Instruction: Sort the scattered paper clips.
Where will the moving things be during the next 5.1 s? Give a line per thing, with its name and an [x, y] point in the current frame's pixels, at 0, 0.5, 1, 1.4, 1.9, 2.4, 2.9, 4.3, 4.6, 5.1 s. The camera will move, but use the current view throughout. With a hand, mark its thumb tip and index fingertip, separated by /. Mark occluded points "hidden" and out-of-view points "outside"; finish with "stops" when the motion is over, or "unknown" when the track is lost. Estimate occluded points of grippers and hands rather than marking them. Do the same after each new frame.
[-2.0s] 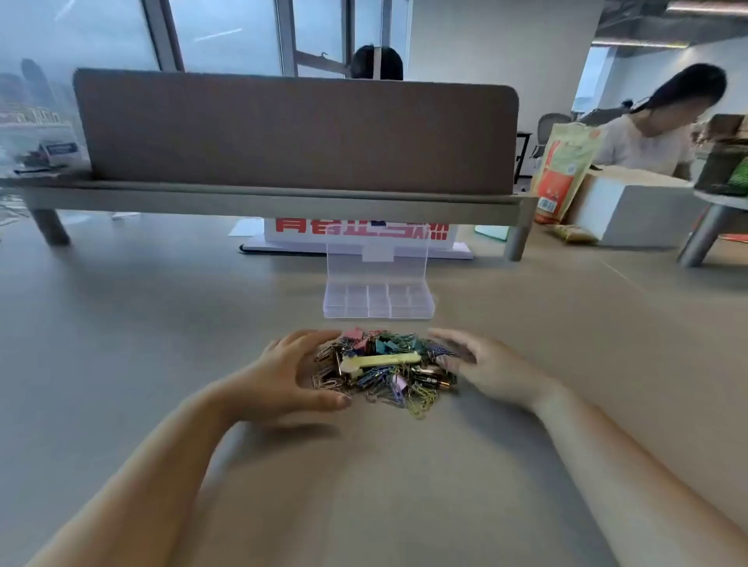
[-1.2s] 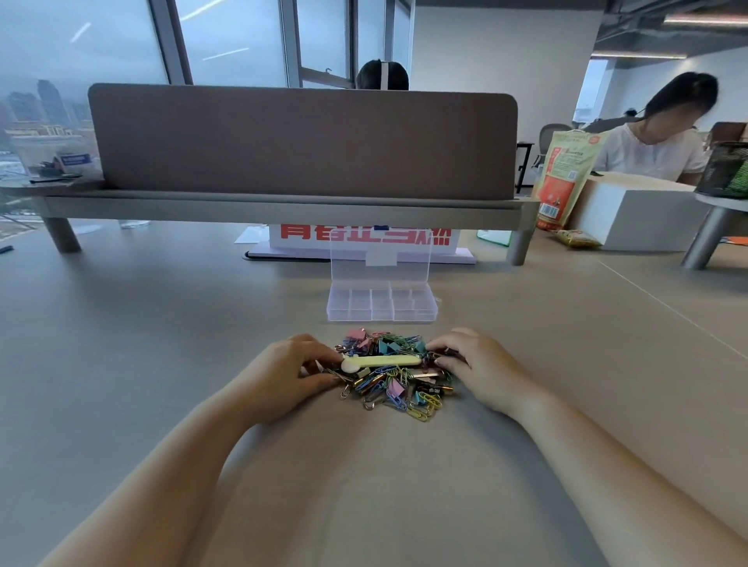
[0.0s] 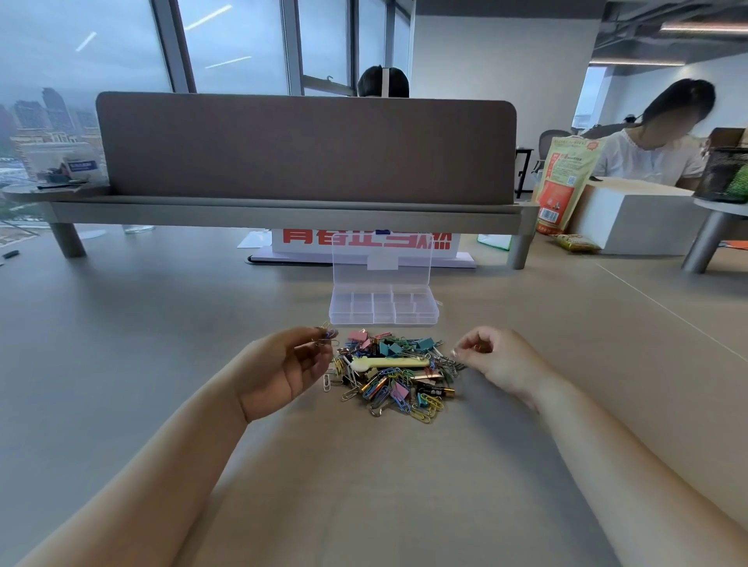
bunch of colored paper clips: [457, 355] [469, 362] [471, 362] [471, 361] [458, 368] [483, 335] hidden [499, 347] hidden hidden
bunch of colored paper clips: [324, 340] [331, 375] [332, 369] [335, 367] [334, 368] [299, 338] hidden [306, 342] [294, 348] [328, 371]
left hand: [321, 332]/[337, 335] [333, 367]/[325, 358] [336, 369]/[330, 361] [334, 367]/[335, 361] [330, 364]/[329, 364] [304, 335]/[302, 336] [328, 361]/[325, 347] [317, 335]/[333, 341] [309, 334]/[316, 333] [323, 368]/[323, 368]
right hand: [449, 352]/[453, 353] [453, 367]/[454, 363] [449, 372]/[452, 359] [462, 367]/[453, 360] [455, 363]/[452, 363] [477, 333]/[481, 334] [466, 341]/[473, 340] [507, 337]/[505, 337] [461, 346]/[475, 347] [457, 369]/[465, 373]

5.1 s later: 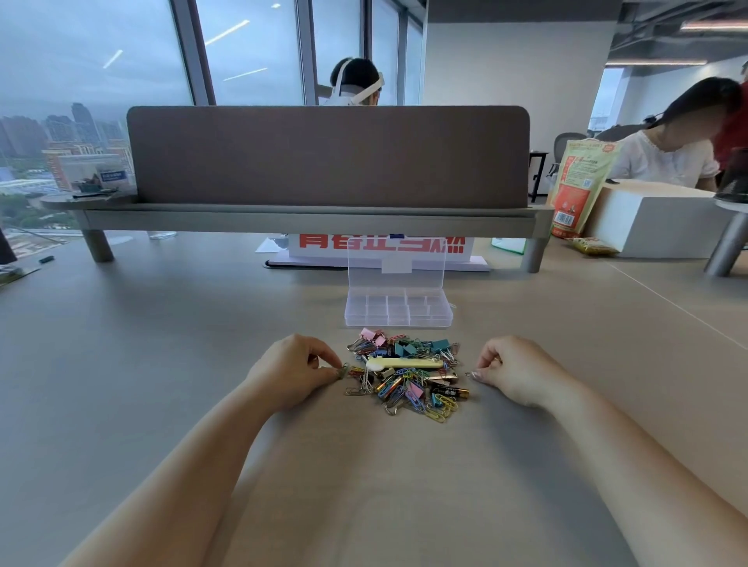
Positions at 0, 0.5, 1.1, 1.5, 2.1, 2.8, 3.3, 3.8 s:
bunch of colored paper clips: hidden hidden [501, 351] hidden hidden hidden [446, 370] [478, 363]
bunch of colored paper clips: [344, 371] [330, 371] [323, 345] hidden hidden hidden hidden [326, 373]
left hand: [339, 367]/[340, 367] [327, 368]/[329, 366] [329, 342]/[325, 341] [356, 348]/[347, 368] [376, 389]/[368, 352] [367, 376]/[348, 369] [362, 367]/[347, 369] [362, 393]/[348, 361]
right hand: [471, 370]/[479, 374] [474, 362]/[480, 369] [491, 346]/[496, 346] [428, 390]/[465, 391] [407, 400]/[443, 375] [422, 382]/[435, 382] [434, 362]/[453, 389] [459, 348]/[469, 360]

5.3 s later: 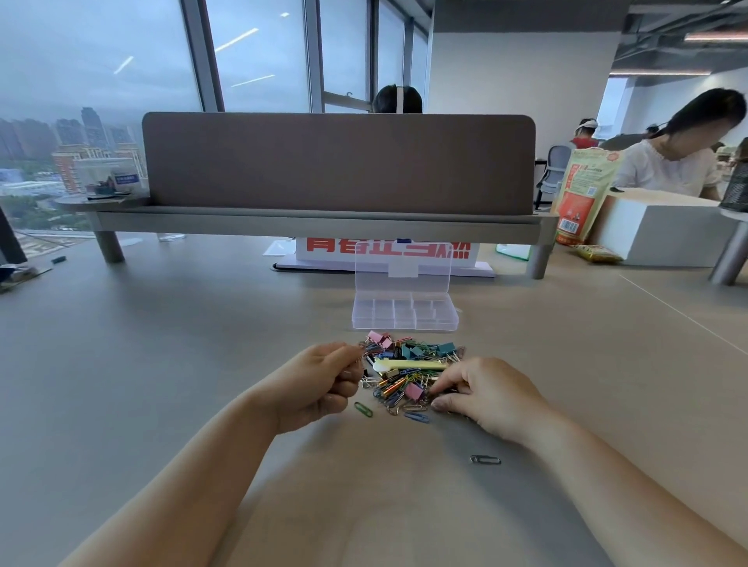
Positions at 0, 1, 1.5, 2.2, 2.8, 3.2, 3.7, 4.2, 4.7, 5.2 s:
bunch of colored paper clips: hidden hidden hidden [445, 368] [484, 375] [481, 449] [461, 419] [453, 414] [454, 369] [493, 368]
bunch of colored paper clips: [358, 361] hidden hidden [360, 366] [342, 365] [352, 377] [377, 391] [373, 390] [371, 388] [349, 364]
left hand: [362, 349]/[351, 364] [377, 391]/[368, 385] [377, 405]/[371, 399] [360, 360]/[346, 370] [357, 339]/[351, 356] [384, 387]/[376, 384] [403, 399]/[393, 396] [392, 388]/[393, 390] [391, 387]/[385, 393] [352, 356]/[354, 358]
right hand: [429, 399]/[426, 392] [428, 412]/[436, 398] [417, 403]/[429, 404] [434, 371]/[447, 378] [462, 366]/[474, 361] [478, 457]/[479, 436] [449, 412]/[451, 403] [448, 411]/[450, 410] [449, 369]/[460, 377] [471, 338]/[486, 353]

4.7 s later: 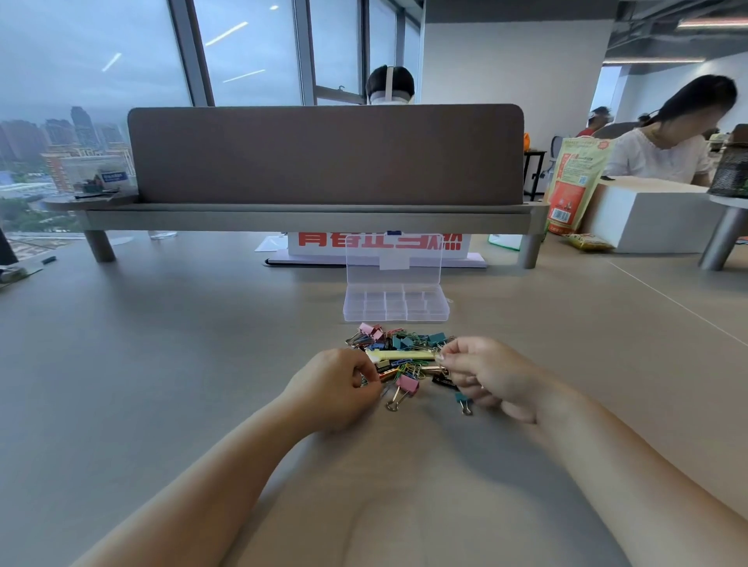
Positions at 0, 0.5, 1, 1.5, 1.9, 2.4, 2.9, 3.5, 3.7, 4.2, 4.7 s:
bunch of colored paper clips: [443, 358] [481, 356] hidden hidden hidden [426, 347] [484, 345] [468, 340] [463, 339] [453, 336] hidden
bunch of colored paper clips: [361, 379] [338, 355] [344, 350] [345, 368] [345, 366] [352, 342] [337, 351] hidden hidden hidden hidden
left hand: [380, 377]/[375, 383] [340, 347]/[342, 349] [345, 323]/[338, 340] [365, 370]/[368, 364] [364, 361]/[365, 363] [356, 334]/[361, 343] [342, 330]/[340, 339] [344, 316]/[365, 323] [383, 311]/[382, 318] [362, 304]/[375, 311] [365, 312]/[374, 313]
right hand: [438, 358]/[449, 365] [460, 327]/[474, 341] [417, 372]/[420, 357] [407, 374]/[412, 352] [409, 363]/[414, 361] [418, 341]/[424, 349] [467, 330]/[471, 335] [436, 345]/[448, 337] [426, 333]/[440, 329] [454, 323]/[464, 332] [438, 345]/[455, 341]

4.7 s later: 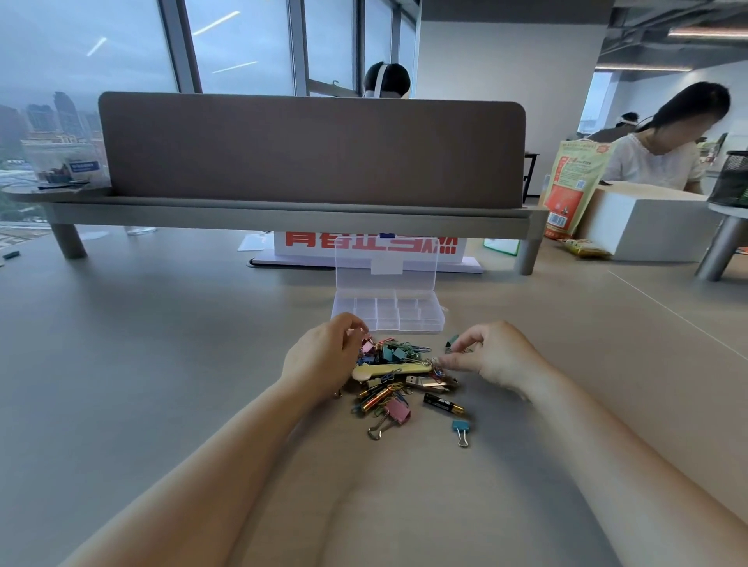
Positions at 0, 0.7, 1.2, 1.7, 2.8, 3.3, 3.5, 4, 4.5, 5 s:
bunch of colored paper clips: hidden hidden hidden [446, 338] hidden hidden hidden [442, 350] [468, 349] [457, 348]
bunch of colored paper clips: hidden hidden hidden hidden hidden hidden hidden [393, 343] [370, 324] [357, 331]
left hand: [355, 322]/[364, 324] [402, 379]/[392, 356] [406, 375]/[397, 363] [393, 338]/[390, 349] [402, 374]/[407, 366] [409, 379]/[405, 374] [407, 374]/[402, 373] [398, 338]/[396, 345] [367, 320]/[374, 329] [365, 323]/[379, 328]
right hand: [433, 360]/[451, 355] [427, 375]/[429, 365] [432, 373]/[445, 374] [438, 331]/[449, 342] [422, 374]/[422, 338] [422, 362]/[423, 363] [422, 358]/[426, 362] [428, 339]/[443, 349] [451, 335]/[459, 340] [434, 331]/[417, 332]

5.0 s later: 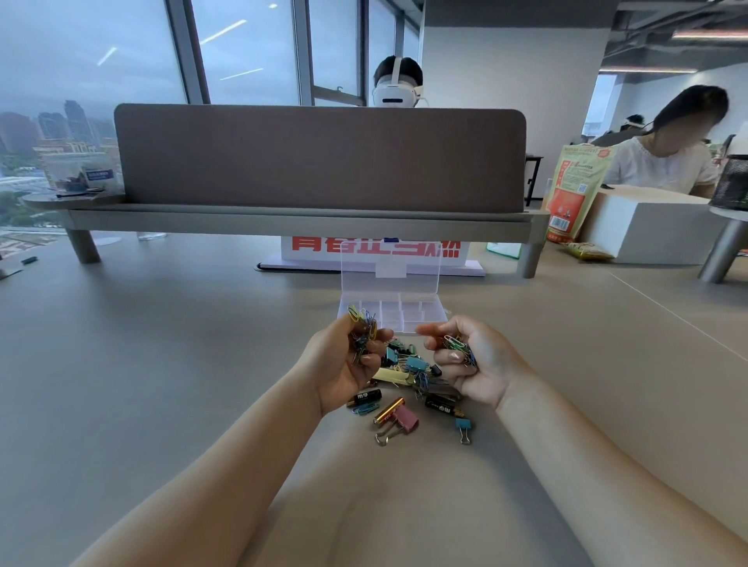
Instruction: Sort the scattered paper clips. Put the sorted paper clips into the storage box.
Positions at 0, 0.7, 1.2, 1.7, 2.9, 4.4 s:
bunch of colored paper clips: [459, 348] [455, 331] hidden hidden [411, 311] [412, 312]
left hand: [369, 324]/[383, 329] [369, 287]/[362, 313] [373, 267]/[365, 292] [376, 272]/[365, 294] [375, 274]/[366, 300] [385, 280]/[370, 302]
right hand: [436, 333]/[420, 333] [434, 287]/[446, 315] [381, 300]/[400, 303] [379, 297]/[395, 297] [410, 262]/[394, 290] [424, 306]/[418, 304]

